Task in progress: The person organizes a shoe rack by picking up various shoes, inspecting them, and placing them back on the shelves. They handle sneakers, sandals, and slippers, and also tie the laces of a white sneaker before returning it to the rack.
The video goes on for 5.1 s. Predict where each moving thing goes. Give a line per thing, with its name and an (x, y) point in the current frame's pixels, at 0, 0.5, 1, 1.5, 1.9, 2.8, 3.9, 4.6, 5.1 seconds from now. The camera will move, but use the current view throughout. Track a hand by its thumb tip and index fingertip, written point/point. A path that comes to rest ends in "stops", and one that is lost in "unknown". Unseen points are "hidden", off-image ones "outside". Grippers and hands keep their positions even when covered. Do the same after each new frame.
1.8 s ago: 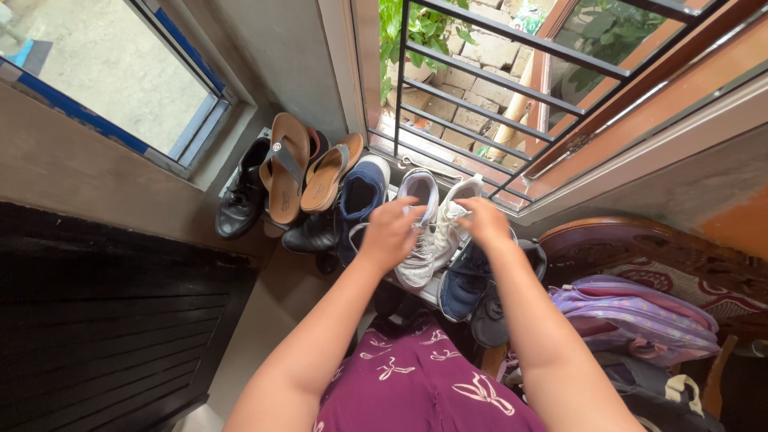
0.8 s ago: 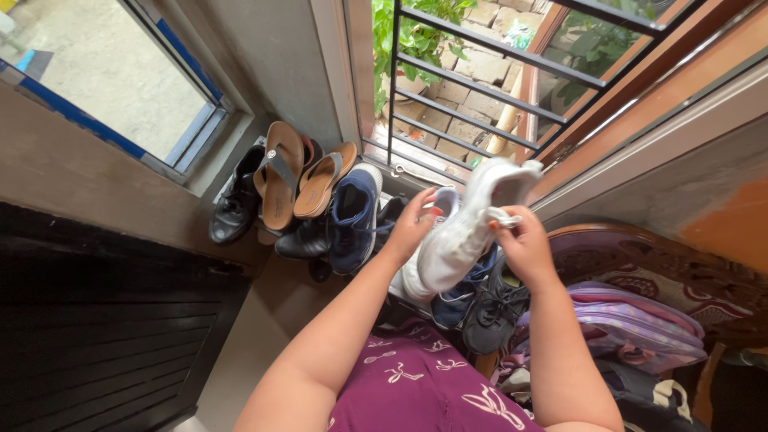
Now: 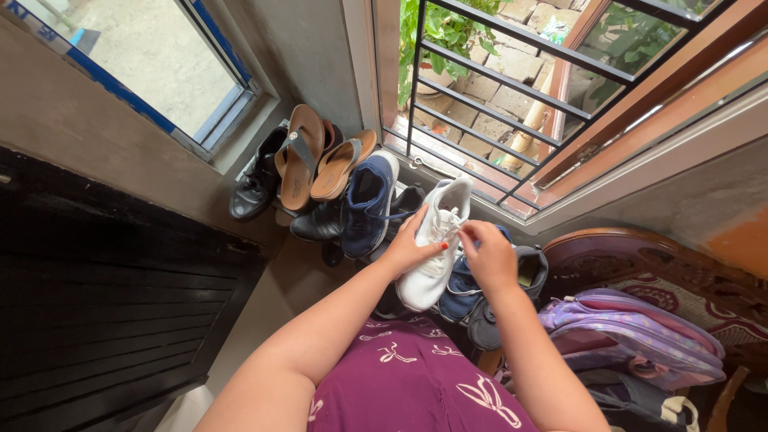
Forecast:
white lace-up sneaker: (436, 245) (432, 245) (439, 237) (435, 240) (447, 240) (458, 238) (449, 251) (371, 317) (284, 361)
navy blue sneaker: (368, 204) (368, 204) (368, 204) (368, 204) (368, 204) (368, 204) (290, 291) (123, 412) outside
left hand: (444, 248)/(427, 204) (432, 237)/(430, 200) (445, 232)/(448, 225) (431, 206)/(427, 189) (381, 181)/(381, 172) (348, 187)/(353, 172) (319, 253)/(314, 247) (238, 317)/(234, 301) (257, 415)/(280, 368)
right hand: (459, 234)/(464, 228) (505, 218)/(500, 221) (460, 234)/(458, 228) (476, 220)/(473, 218) (517, 212)/(515, 200) (572, 214)/(588, 203) (444, 252)/(456, 220) (361, 323)/(364, 288) (272, 402)/(273, 380)

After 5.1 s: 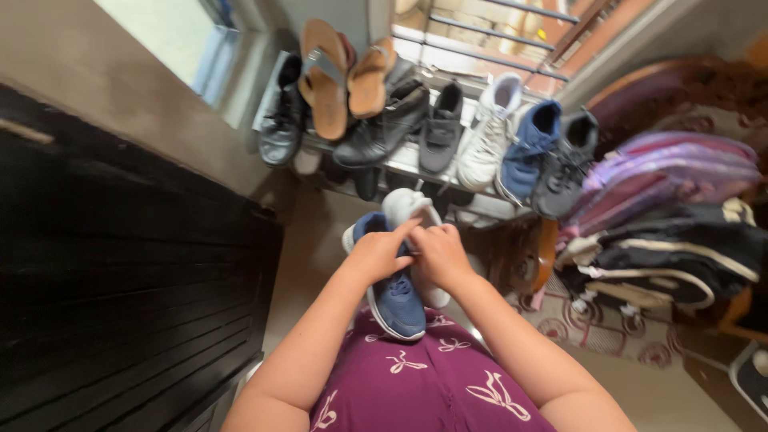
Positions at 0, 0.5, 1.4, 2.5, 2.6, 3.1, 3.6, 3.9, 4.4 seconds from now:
white lace-up sneaker: (414, 218) (405, 263) (364, 250) (312, 225) (310, 229) (307, 241) (310, 236) (314, 230) (317, 233)
navy blue sneaker: (390, 283) (404, 297) (387, 259) (329, 231) (327, 229) (329, 234) (335, 221) (339, 219) (341, 231)
black ankle boot: hidden (433, 224) (433, 224) (433, 224) (433, 224) (398, 240) hidden hidden hidden
left hand: (411, 263)/(417, 219) (401, 276)/(396, 266) (368, 259)/(363, 254) (319, 232)/(315, 232) (316, 232)/(311, 233) (314, 233)/(309, 234) (324, 221)/(327, 222) (328, 212)/(330, 213) (339, 221)/(338, 221)
right hand: (415, 256)/(411, 235) (446, 257)/(446, 240) (494, 296)/(496, 290) (356, 258)/(350, 247) (352, 255)/(350, 246) (406, 263)/(399, 250) (420, 242)/(419, 232) (421, 240)/(422, 237) (420, 247)/(427, 244)

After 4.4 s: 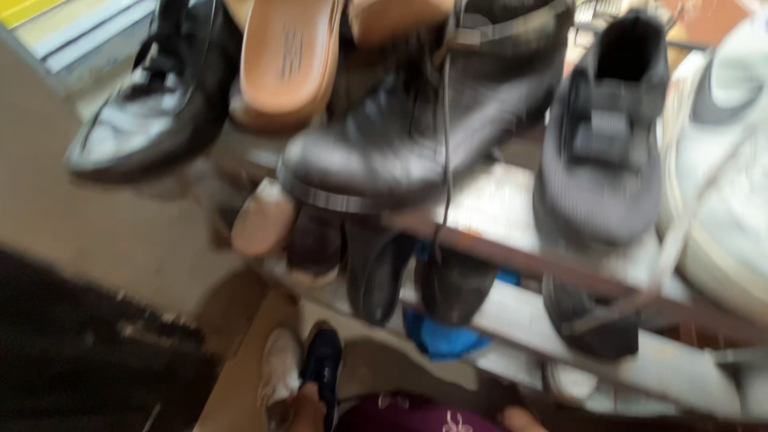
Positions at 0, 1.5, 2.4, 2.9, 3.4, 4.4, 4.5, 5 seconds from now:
white lace-up sneaker: (281, 372) (270, 385) stops
navy blue sneaker: (322, 365) (321, 370) (307, 378) stops
black clog: (378, 270) (378, 270) (378, 270) (378, 270) (378, 270) (339, 264) (324, 276) outside
black clog: hidden (461, 192) hidden hidden hidden (424, 235) (422, 262) outside
left hand: (321, 342)/(320, 342) (302, 385)/(297, 375) (306, 427)/(300, 404) outside outside (349, 315)/(325, 286) (328, 329)/(312, 299) outside
right hand: (481, 396)/(491, 388) (476, 368)/(482, 349) (400, 413)/(407, 401) outside outside/(284, 421) (452, 301)/(449, 298) (446, 340)/(452, 339) outside

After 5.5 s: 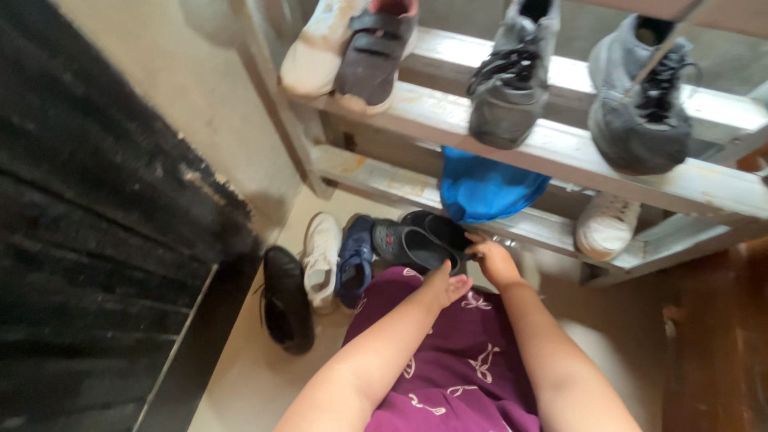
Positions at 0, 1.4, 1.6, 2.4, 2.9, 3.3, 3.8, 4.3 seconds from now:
black clog: (439, 230) (457, 231) stops
dark grey running shoe: (641, 96) (673, 141) (653, 138) (620, 148) (637, 141) (687, 125) (702, 126) (727, 97)
left hand: (449, 257)/(456, 265) (648, 181)/(615, 131) (640, 167)/(612, 123) (601, 182)/(551, 150) (604, 167)/(591, 149) (659, 150)/(613, 122) (667, 148)/(615, 116) (527, 166)/(524, 141)
right hand: (476, 255)/(462, 248) (697, 241)/outside outside unknown

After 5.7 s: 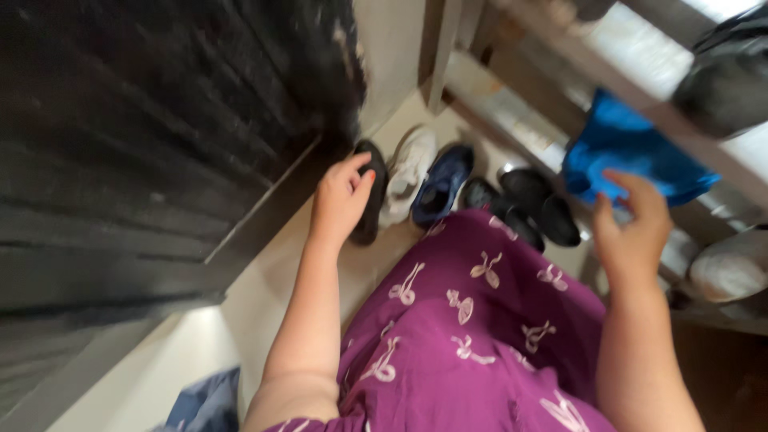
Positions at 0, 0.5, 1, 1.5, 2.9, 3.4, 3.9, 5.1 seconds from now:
black leather lace-up shoe: hidden hidden outside outside (731, 98) (753, 88) (752, 75) (752, 75)
black leather lace-up shoe: (726, 78) (726, 78) (726, 78) outside outside outside outside outside
left hand: (373, 175)/(369, 156) (519, 42)/outside outside outside (694, 134)/(685, 138) (692, 137)/(660, 174) (611, 125)/(627, 105) outside
right hand: (602, 195)/(607, 176) (699, 66)/(719, 32) outside (677, 136)/outside (731, 203)/outside outside outside outside

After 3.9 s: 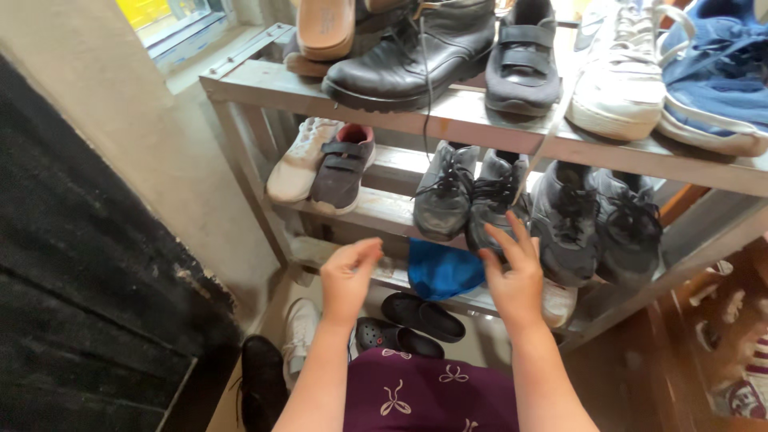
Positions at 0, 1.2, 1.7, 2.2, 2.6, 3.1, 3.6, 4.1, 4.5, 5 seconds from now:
white Nike sneaker: (619, 74) (619, 74) (627, 62) (620, 12) (659, 68) (643, 89) stops
navy blue sneaker: (714, 82) (744, 73) outside outside outside outside (533, 233) (251, 373) (262, 388) (262, 391)
left hand: (374, 254)/(374, 240) (591, 165)/(627, 116) (638, 159)/(660, 83) (674, 59)/(651, 3) (701, 167)/(734, 103) (690, 208)/(716, 114) (373, 312)/(328, 244) (285, 392)/(261, 381) (277, 411)/(233, 411) (276, 410)/(228, 405)
right hand: (493, 250)/(495, 234) (744, 160)/outside outside outside outside outside (541, 313)/(538, 296) (314, 410)/(288, 401) (359, 339)/(346, 324) (590, 170)/(627, 146)

